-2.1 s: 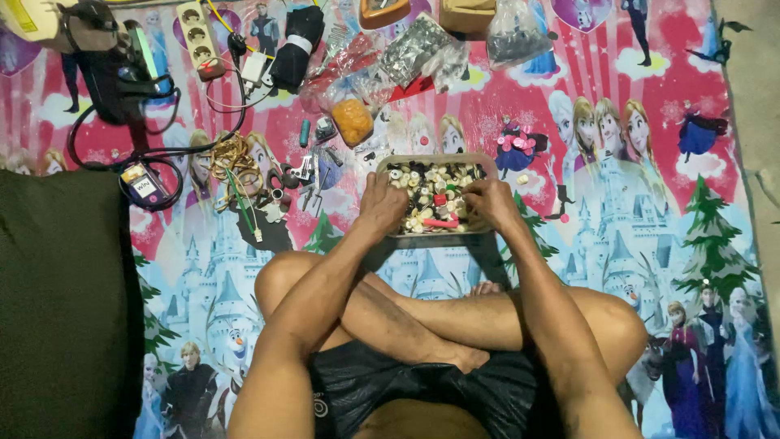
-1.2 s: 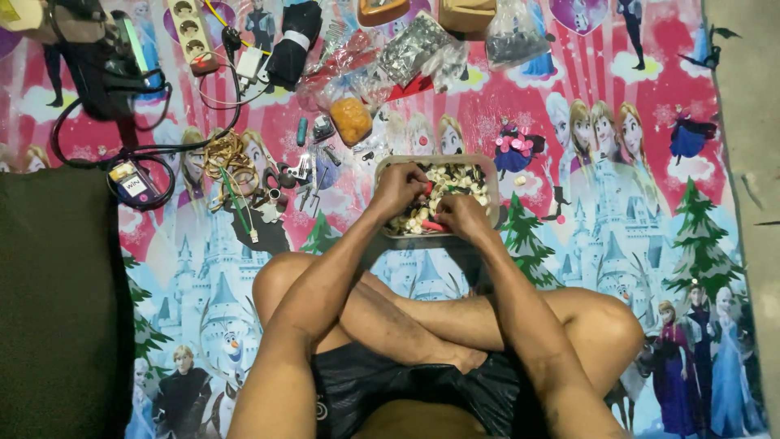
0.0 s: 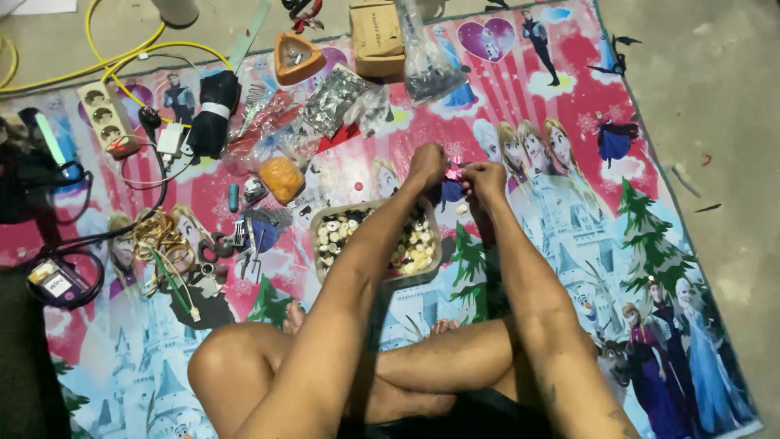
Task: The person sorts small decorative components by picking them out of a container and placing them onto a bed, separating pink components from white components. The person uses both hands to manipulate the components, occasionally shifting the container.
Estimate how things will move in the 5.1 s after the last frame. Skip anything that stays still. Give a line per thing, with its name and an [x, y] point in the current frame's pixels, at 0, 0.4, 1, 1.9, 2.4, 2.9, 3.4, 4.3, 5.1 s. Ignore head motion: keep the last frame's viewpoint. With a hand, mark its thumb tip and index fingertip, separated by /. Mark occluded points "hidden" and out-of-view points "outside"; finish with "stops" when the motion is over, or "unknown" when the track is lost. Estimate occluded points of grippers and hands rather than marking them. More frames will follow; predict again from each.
small red cap-like piece: [364, 239] [364, 239] [364, 239] [364, 239] [364, 239] [364, 239] [360, 224] [346, 224] [396, 186]
left hand: [446, 162]/[447, 162] [437, 161]/[434, 161] [418, 155]/[419, 151] [377, 179]/[379, 176] [373, 244]/[380, 241] [388, 254]/[387, 247] [359, 232]/[365, 229] [353, 223]/[357, 213] [402, 191]/[400, 181]
right hand: [461, 170]/[464, 168] [469, 164]/[469, 157] [464, 165]/[462, 158] [466, 219]/[465, 218] [419, 243]/[419, 237] [403, 254]/[406, 249] [403, 240]/[397, 230] [402, 233]/[400, 223] [407, 214]/[406, 208]

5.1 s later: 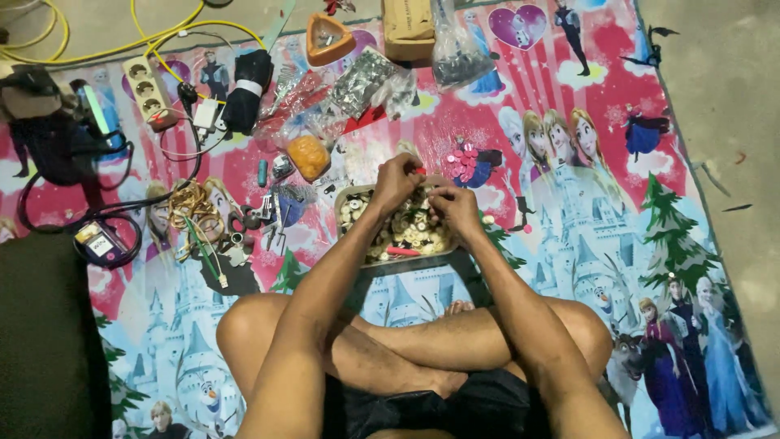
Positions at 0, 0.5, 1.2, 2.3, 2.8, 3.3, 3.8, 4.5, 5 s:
pink-red stick: [401, 251] [401, 251] [401, 251] [401, 251] [393, 240] [382, 232] [379, 204] stops
small red cap-like piece: [420, 172] [416, 159] [410, 141] stops
left hand: [425, 178]/[424, 168] [413, 145]/[412, 135] [409, 215]/[413, 218] [351, 195]/[351, 192] [362, 200]/[362, 197] [375, 210]/[376, 208] [385, 219]/[385, 216] [386, 215]/[387, 212] [395, 215]/[395, 212]
right hand: [429, 202]/[429, 196] [430, 194]/[431, 187] [417, 212]/[416, 205] [415, 232]/[405, 229] [420, 238]/[403, 237] [405, 248]/[386, 243] [420, 230]/[418, 227] [402, 234]/[401, 234] [405, 225]/[406, 226]

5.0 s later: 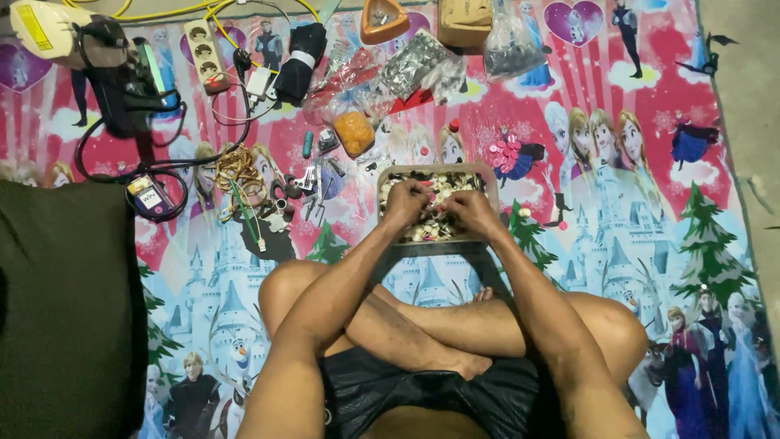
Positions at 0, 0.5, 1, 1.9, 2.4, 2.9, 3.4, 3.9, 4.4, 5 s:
small pink button: hidden [444, 196] [422, 171] [449, 175] [494, 185] [512, 153] stops
left hand: [432, 195]/[432, 192] [442, 191]/[440, 188] [418, 159]/[416, 157] [449, 172]/[447, 172] [454, 190]/[457, 189] [442, 176]/[445, 173] [440, 197]/[445, 191] [450, 200]/[450, 195] [449, 201]/[449, 201] [448, 190]/[445, 189]
right hand: [441, 205]/[442, 207] [447, 201]/[448, 192] [427, 148]/[427, 139] [454, 177]/[454, 169] [491, 185]/[494, 179] [516, 151]/[516, 147] [513, 146]/[515, 142] [461, 215]/[458, 211] [452, 199]/[449, 195] [459, 197]/[458, 191]

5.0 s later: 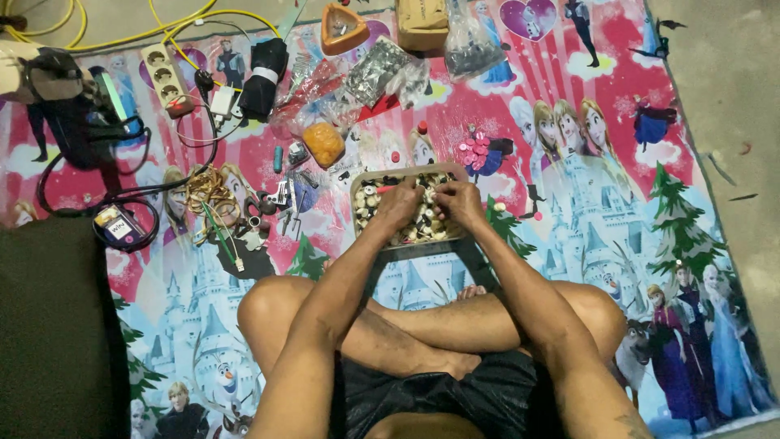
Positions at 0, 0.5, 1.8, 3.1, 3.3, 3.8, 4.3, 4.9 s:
clear plastic container of buttons: [412, 210] [412, 210] [412, 210] [418, 232] stops
small white button: hidden [465, 183] [484, 180] [501, 204] stops
left hand: [420, 195]/[418, 194] [464, 183]/[464, 186] [444, 198]/[442, 196] [395, 217]/[397, 216] [394, 222]/[395, 223] [405, 211]/[405, 210] [414, 160]/[411, 158] [400, 167]/[401, 168]
right hand: [432, 200]/[431, 194] [468, 185]/[469, 178] [484, 187]/[483, 181] [400, 224]/[401, 216] [404, 220]/[403, 215] [410, 209]/[411, 204] [412, 163]/[413, 158] [427, 171]/[426, 166]

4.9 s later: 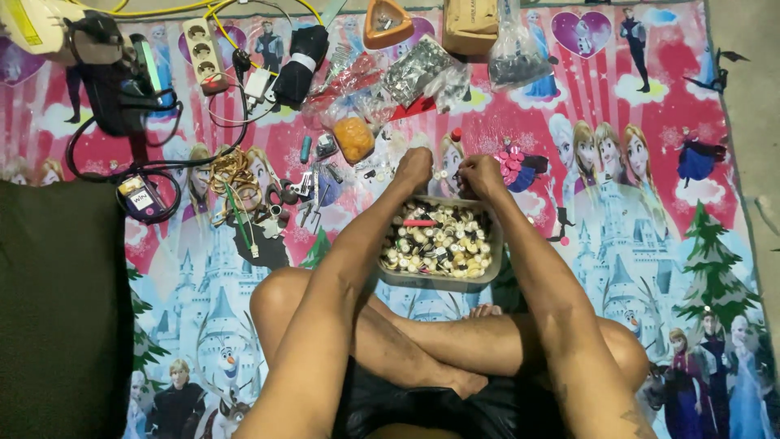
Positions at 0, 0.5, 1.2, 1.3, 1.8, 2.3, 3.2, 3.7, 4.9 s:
left hand: [429, 168]/[431, 170] [416, 234]/[418, 235] [423, 228]/[424, 228] [426, 224]/[426, 225] [441, 211]/[441, 207] [432, 198]/[433, 199] [426, 231]/[427, 230] [434, 225]/[433, 224] [439, 231]/[438, 227]
right hand: [457, 177]/[456, 171] [442, 232]/[436, 227] [441, 226]/[436, 221] [440, 219]/[438, 215] [449, 195]/[450, 189] [441, 176]/[440, 172] [458, 230]/[460, 222] [455, 229]/[455, 220] [463, 218]/[463, 216]

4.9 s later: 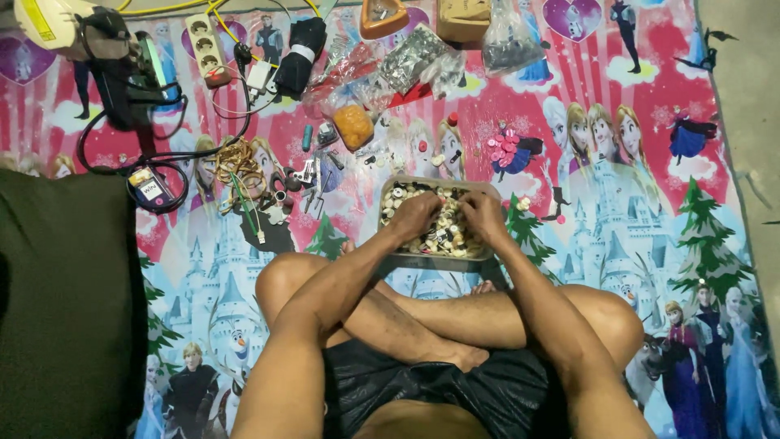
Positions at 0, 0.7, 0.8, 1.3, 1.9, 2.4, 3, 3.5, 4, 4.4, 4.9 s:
small cream button: hidden [451, 200] [451, 200] hidden hidden [446, 153] [433, 166] stops
left hand: [439, 215]/[437, 211] [451, 208]/[444, 206] [451, 209]/[443, 207] [427, 185]/[419, 189] [423, 184]/[415, 189] [408, 152]/[407, 147] [401, 147]/[400, 146] [400, 179]/[401, 176] [412, 203]/[411, 200] [422, 201]/[427, 195] [423, 190]/[424, 187]
right hand: [461, 201]/[461, 199] [461, 199]/[462, 194] [462, 201]/[464, 195] [455, 203]/[455, 199] [440, 199]/[440, 201] [446, 152]/[447, 151] [448, 154]/[447, 151] [485, 194]/[483, 187] [441, 195]/[439, 193] [431, 201]/[430, 197] [429, 195]/[427, 187]

